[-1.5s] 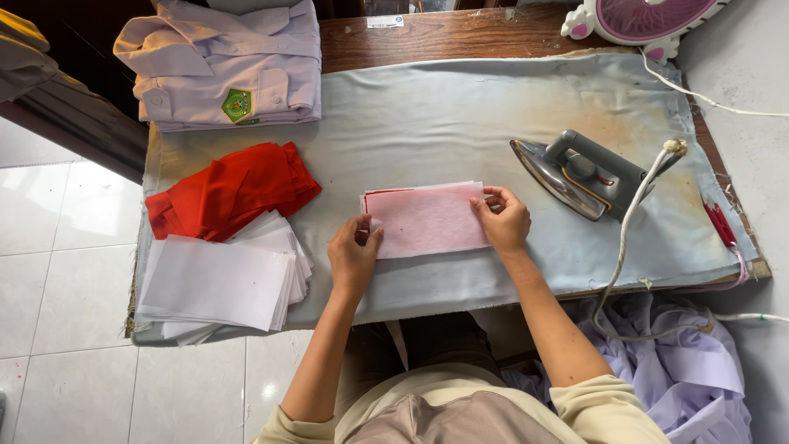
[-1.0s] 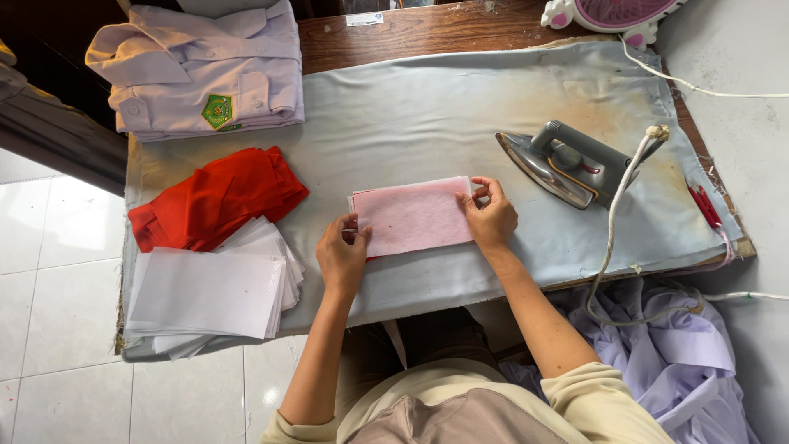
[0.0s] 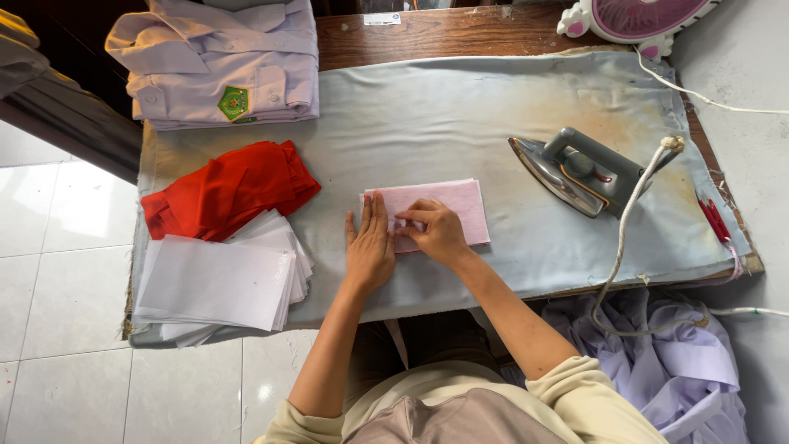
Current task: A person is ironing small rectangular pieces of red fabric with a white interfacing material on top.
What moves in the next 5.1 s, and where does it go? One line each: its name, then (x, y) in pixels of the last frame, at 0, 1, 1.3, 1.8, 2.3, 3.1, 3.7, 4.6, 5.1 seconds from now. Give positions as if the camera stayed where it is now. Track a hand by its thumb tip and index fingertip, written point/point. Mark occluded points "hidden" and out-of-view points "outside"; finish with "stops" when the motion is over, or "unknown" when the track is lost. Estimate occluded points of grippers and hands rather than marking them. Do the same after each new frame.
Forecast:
grey electric iron: (582, 173) (582, 173) (582, 173) (520, 180) (464, 204) (460, 201) (461, 199) (410, 204) (408, 203)
left hand: (390, 234)/(381, 197) (398, 231)/(385, 199) (399, 231)/(384, 200) (397, 231)/(378, 199) (395, 230)/(372, 199) (395, 228)/(370, 198) (395, 228)/(371, 198) (376, 247)/(364, 247) (372, 247)/(363, 251)
right hand: (395, 230)/(397, 219) (444, 243)/(445, 210) (551, 135)/(585, 121) (478, 150)/(515, 160) (426, 180)/(465, 181) (426, 181)/(465, 181) (427, 183)/(466, 182) (370, 201)/(405, 188) (371, 200)/(404, 188)

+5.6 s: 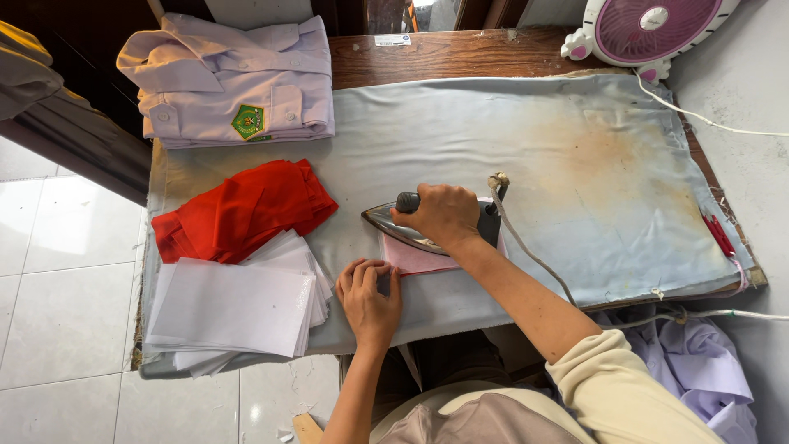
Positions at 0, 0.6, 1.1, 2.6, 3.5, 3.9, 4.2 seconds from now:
grey electric iron: (433, 223) (425, 219) (425, 259) (458, 283) (495, 248) (517, 238) (479, 213)
left hand: (395, 268)/(388, 273) (395, 271)/(386, 275) (343, 292)/(351, 291) (339, 297)/(347, 294) (420, 260)/(392, 236) (415, 265)/(387, 242) (411, 281)/(409, 270)
right hand: (393, 220)/(426, 208) (382, 210)/(416, 197) (385, 257)/(417, 242) (416, 285)/(446, 265) (458, 250)/(491, 239) (470, 223)/(508, 224) (432, 209)/(471, 198)

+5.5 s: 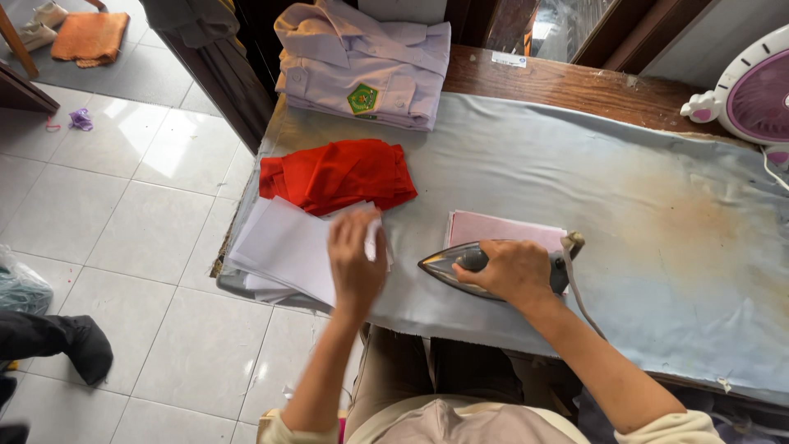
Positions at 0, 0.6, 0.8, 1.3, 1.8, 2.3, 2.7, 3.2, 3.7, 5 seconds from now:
grey electric iron: (496, 270) (503, 283) (581, 289) (711, 282) stops
red fabric rectangle: (339, 173) (342, 170) (343, 170) (561, 325) (523, 276) (523, 257) (521, 254) (525, 251) stops
left hand: (375, 226)/(380, 218) (335, 176)/(331, 178) (300, 166)/(308, 170) (561, 300)/(574, 295) (471, 244)/(477, 238) (471, 225)/(468, 220) (468, 231)/(468, 217) (491, 268)/(490, 237) (515, 269)/(523, 235) (353, 289)/(351, 283)
right hand: (454, 276)/(489, 258) (470, 314)/(487, 290) (550, 292)/(582, 283) (606, 324)/(602, 263) (568, 268)/(564, 272) (568, 243)/(568, 246) (565, 238)/(570, 243) (561, 264)/(580, 256) (537, 264)/(549, 237) (452, 282)/(443, 252)

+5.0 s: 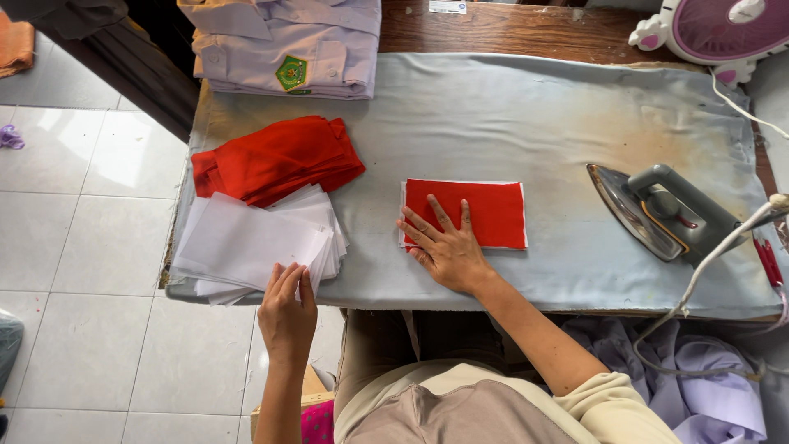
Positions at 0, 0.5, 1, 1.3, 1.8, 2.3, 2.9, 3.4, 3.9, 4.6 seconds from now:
grey electric iron: (660, 213) (660, 213) (660, 213) (660, 213) (660, 213) (660, 213) (660, 213) (660, 213) (665, 212) (503, 203)
white interfacing sheet: (251, 247) (249, 241) (266, 249) (475, 254) (477, 212) (472, 208) (473, 209) (458, 215) stops
left hand: (307, 274)/(305, 269) (291, 272)/(293, 264) (294, 281)/(298, 273) (410, 246)/(412, 229) (415, 212)/(412, 213) (408, 212)/(407, 210) (431, 212)/(422, 188) (468, 225)/(457, 190) (449, 220)/(437, 184) (446, 220)/(422, 186)
right hand: (410, 251)/(396, 221) (433, 239)/(447, 192) (448, 247)/(474, 187) (516, 277)/(496, 242) (518, 198)/(528, 183) (512, 195)/(537, 178) (511, 197)/(537, 183) (474, 222)/(488, 189) (643, 170)/(681, 194) (467, 181)/(510, 184)

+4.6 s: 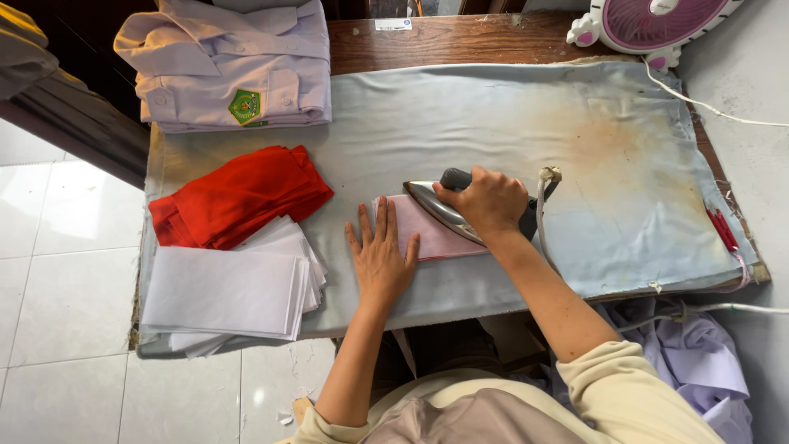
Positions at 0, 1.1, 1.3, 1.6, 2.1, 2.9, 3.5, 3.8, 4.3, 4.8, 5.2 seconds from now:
grey electric iron: (471, 212) (470, 209) (469, 209) (469, 208) (469, 209) (416, 205) (415, 204) (415, 203) (408, 200) (408, 242) (408, 240)
left hand: (418, 236)/(390, 205) (417, 233)/(388, 201) (416, 233)/(388, 201) (416, 233)/(388, 202) (414, 235)/(387, 206) (393, 255)/(385, 251) (389, 256)/(380, 264) (383, 257)/(374, 252) (379, 259)/(372, 250) (335, 274)/(335, 273) (337, 274)/(338, 275)
right hand: (433, 195)/(476, 192) (436, 190)/(473, 189) (435, 190)/(473, 189) (435, 190)/(473, 189) (435, 193)/(474, 187) (376, 204)/(414, 186) (377, 203)/(414, 187) (379, 203)/(414, 188) (370, 193)/(409, 182) (371, 245)/(407, 227) (371, 243)/(405, 227)

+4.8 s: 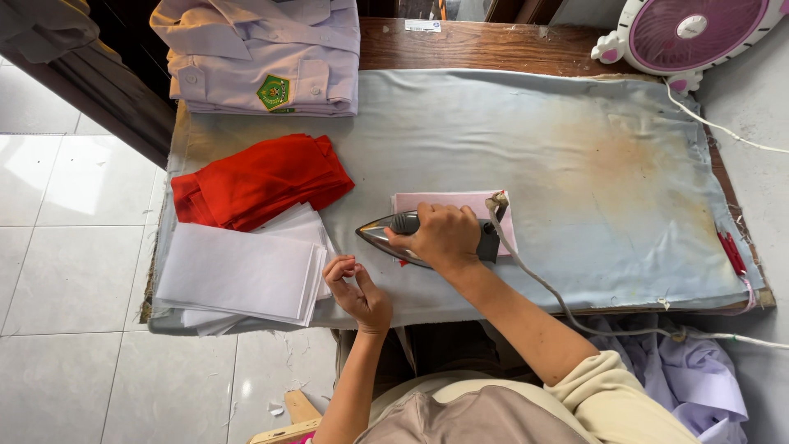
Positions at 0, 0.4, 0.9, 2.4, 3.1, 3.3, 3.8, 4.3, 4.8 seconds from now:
grey electric iron: (429, 238) (429, 237) (428, 237) (503, 233) (504, 232) (504, 231) (504, 233) (520, 214) (452, 205)
left hand: (354, 265)/(354, 263) (356, 265)/(358, 266) (357, 265)/(358, 265) (412, 239)/(400, 209) (412, 244)/(396, 212) (409, 245)/(395, 212) (408, 246)/(397, 214) (429, 260)/(429, 244) (426, 272)/(426, 255)
right hand: (389, 239)/(426, 224) (389, 237)/(424, 224) (390, 236)/(424, 223) (470, 235)/(508, 224) (470, 233)/(506, 223) (471, 232)/(506, 223) (473, 235)/(508, 226) (479, 212)/(529, 201) (417, 208)/(449, 192)

